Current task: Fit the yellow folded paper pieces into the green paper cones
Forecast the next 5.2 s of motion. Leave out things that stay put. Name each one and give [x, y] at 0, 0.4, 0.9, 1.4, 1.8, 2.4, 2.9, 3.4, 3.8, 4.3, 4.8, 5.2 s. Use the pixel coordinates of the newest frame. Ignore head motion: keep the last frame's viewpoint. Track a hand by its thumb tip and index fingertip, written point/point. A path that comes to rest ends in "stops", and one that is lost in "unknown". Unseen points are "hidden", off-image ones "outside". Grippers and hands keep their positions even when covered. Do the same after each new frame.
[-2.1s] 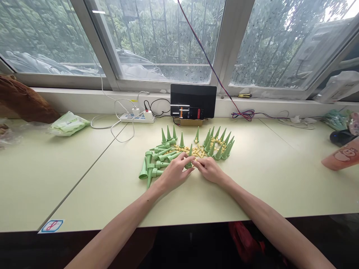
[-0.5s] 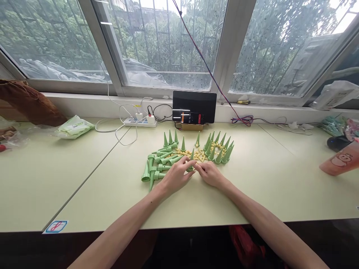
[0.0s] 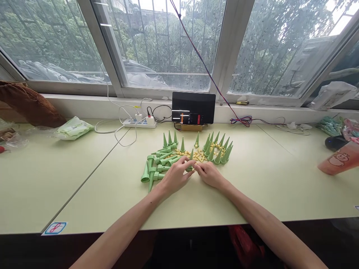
green cone: [191, 163] [189, 163] [190, 163] [190, 164] [189, 163] [192, 161] [188, 142] [190, 143] [191, 143] [191, 142] stops
left hand: [193, 170]/[198, 163] [192, 170]/[197, 163] [192, 171]/[197, 164] [192, 171]/[197, 164] [193, 171]/[197, 163] [195, 173]/[201, 163] [193, 168]/[196, 168] [194, 169]/[197, 170] [193, 169]/[197, 171] [195, 172]/[198, 174] [195, 175]/[195, 181] [194, 175]/[194, 181]
right hand: [194, 165]/[203, 174] [194, 166]/[199, 173] [195, 166]/[200, 173] [195, 166]/[201, 173] [197, 162]/[200, 169] [193, 151]/[198, 157] [190, 135]/[191, 139] [190, 135]/[191, 140] [190, 137]/[191, 140] [188, 137]/[189, 145] [181, 145]/[186, 146] [182, 143]/[183, 148]

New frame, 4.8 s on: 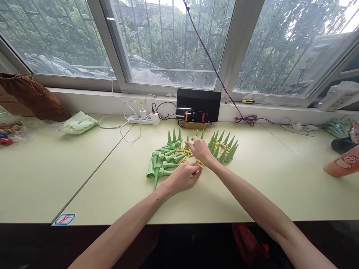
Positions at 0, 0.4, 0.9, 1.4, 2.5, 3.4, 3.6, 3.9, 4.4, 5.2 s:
green cone: [187, 142] [187, 143] [194, 155] [199, 160] [193, 157] [195, 150] [195, 151] [193, 151] [198, 152] [198, 153]
left hand: [199, 172]/[199, 178] [198, 172]/[198, 178] [194, 164]/[196, 165] [197, 169]/[197, 162] [195, 166]/[191, 163] [201, 160]/[196, 159] [202, 162]/[197, 161] [200, 159]/[195, 160] [204, 162]/[201, 161] [203, 161]/[201, 160]
right hand: [186, 142]/[190, 143] [186, 140]/[187, 145] [196, 154]/[201, 160] [197, 155]/[202, 161] [198, 165]/[200, 166] [198, 161]/[200, 163] [199, 159]/[201, 161] [202, 159]/[203, 162] [206, 155]/[204, 156] [204, 157]/[204, 157]

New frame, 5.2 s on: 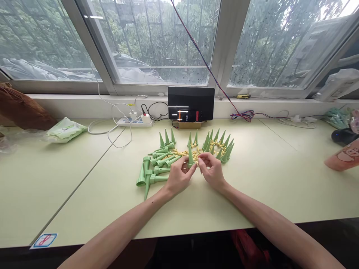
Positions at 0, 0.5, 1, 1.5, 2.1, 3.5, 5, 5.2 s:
right hand: [198, 159]/[198, 160] [199, 160]/[199, 160] [198, 159]/[198, 160] [198, 158]/[197, 160] [197, 158]/[197, 161] [196, 157]/[199, 164] [197, 159]/[205, 168] [197, 158]/[205, 167]

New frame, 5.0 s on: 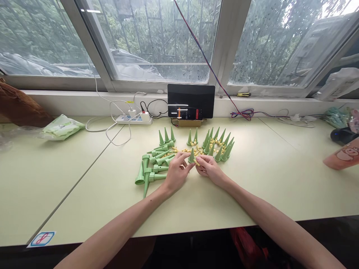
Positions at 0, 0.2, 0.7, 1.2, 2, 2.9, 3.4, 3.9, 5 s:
green cone: [192, 157] [192, 157] [193, 157] [192, 158] [195, 164] [196, 163] [198, 160] [193, 163] [197, 158]
left hand: [196, 163]/[194, 158] [195, 162]/[194, 158] [193, 161]/[193, 162] [189, 155]/[190, 167] [195, 160]/[192, 171] [195, 165]/[193, 170] [193, 165]/[199, 163] [188, 163]/[195, 155] [196, 165]/[197, 163]

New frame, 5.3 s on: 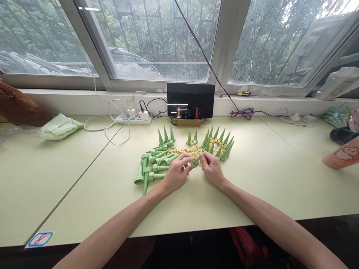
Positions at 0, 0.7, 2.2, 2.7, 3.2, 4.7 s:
left hand: [195, 165]/[198, 160] [190, 158]/[188, 170] [197, 168]/[193, 168] [196, 167]/[194, 166] [195, 166]/[197, 163] [192, 159]/[191, 175]

